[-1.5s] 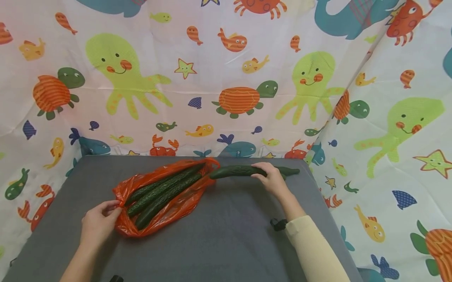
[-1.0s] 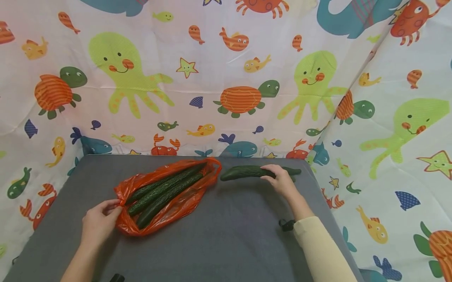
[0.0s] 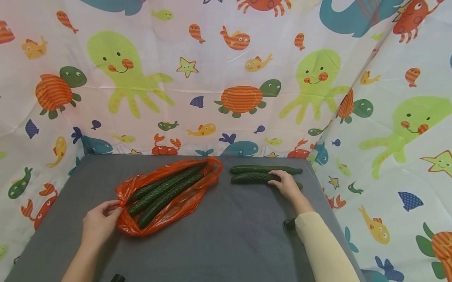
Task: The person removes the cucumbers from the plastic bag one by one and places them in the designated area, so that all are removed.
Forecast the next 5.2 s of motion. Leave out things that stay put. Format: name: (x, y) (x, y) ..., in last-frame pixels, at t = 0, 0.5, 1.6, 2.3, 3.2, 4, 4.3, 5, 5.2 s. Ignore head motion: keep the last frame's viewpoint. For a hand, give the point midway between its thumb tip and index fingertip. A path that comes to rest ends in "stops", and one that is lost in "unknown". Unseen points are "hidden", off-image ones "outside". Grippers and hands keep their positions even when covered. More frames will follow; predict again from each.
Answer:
right hand: (269, 177) (269, 177) (268, 174) (259, 169) (236, 165) (215, 166) (206, 169) (185, 175) (186, 182)

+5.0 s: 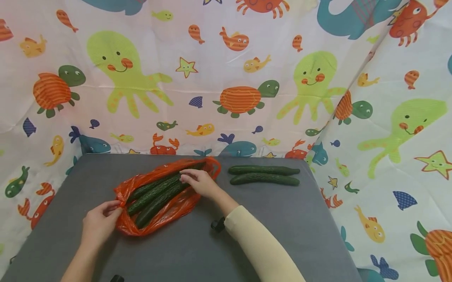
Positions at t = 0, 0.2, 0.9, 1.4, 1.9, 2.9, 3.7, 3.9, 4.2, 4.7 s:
straight green cucumber: hidden (176, 200) (180, 199) (180, 201) (179, 201) (169, 192) (162, 186) (164, 185) (169, 185) (183, 186)
right hand: (183, 175) (184, 182) (182, 195) (180, 200) (180, 200) (173, 191) (168, 186) (170, 184) (175, 185) (188, 186)

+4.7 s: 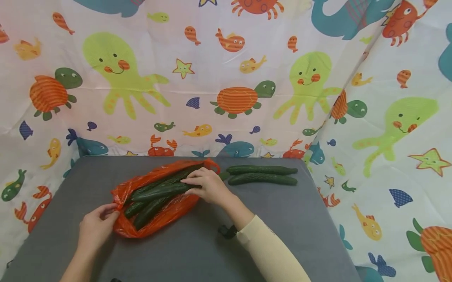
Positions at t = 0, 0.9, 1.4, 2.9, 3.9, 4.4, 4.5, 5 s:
straight green cucumber: (181, 187) (204, 190) (214, 191) (241, 193) (256, 189) (261, 188) stops
right hand: (186, 187) (208, 190) (216, 191) (240, 194) (255, 190) (259, 189) stops

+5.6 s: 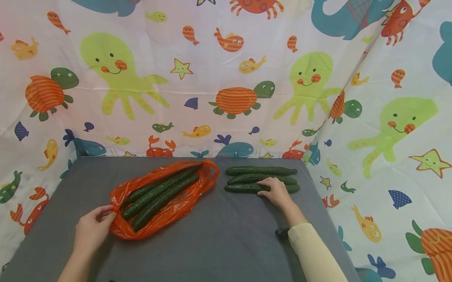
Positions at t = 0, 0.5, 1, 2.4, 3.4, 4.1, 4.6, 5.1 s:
right hand: (258, 187) (259, 188) (259, 187) (239, 174) (226, 171) (213, 172) (204, 174) (194, 176)

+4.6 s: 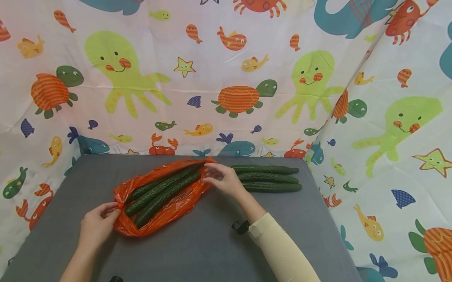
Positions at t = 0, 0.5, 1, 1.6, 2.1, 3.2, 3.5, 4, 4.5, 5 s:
right hand: (206, 172) (196, 175) (186, 178) (177, 184) (177, 187) (173, 191) (174, 192) (172, 192) (174, 190) (176, 186)

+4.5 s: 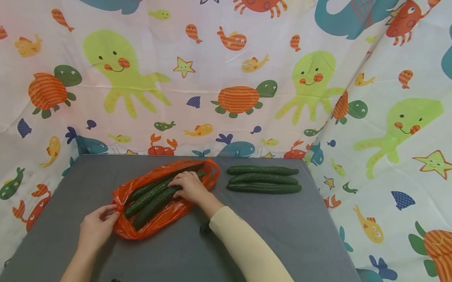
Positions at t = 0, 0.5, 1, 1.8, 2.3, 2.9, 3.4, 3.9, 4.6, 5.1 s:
thick green cucumber: (165, 197) (166, 191) (165, 186) (159, 182) (168, 179) (181, 177) (199, 178) (214, 177) (235, 183) (245, 186)
right hand: (173, 190) (175, 186) (178, 181) (173, 177) (183, 175) (200, 174) (212, 175) (225, 176) (242, 182) (252, 185)

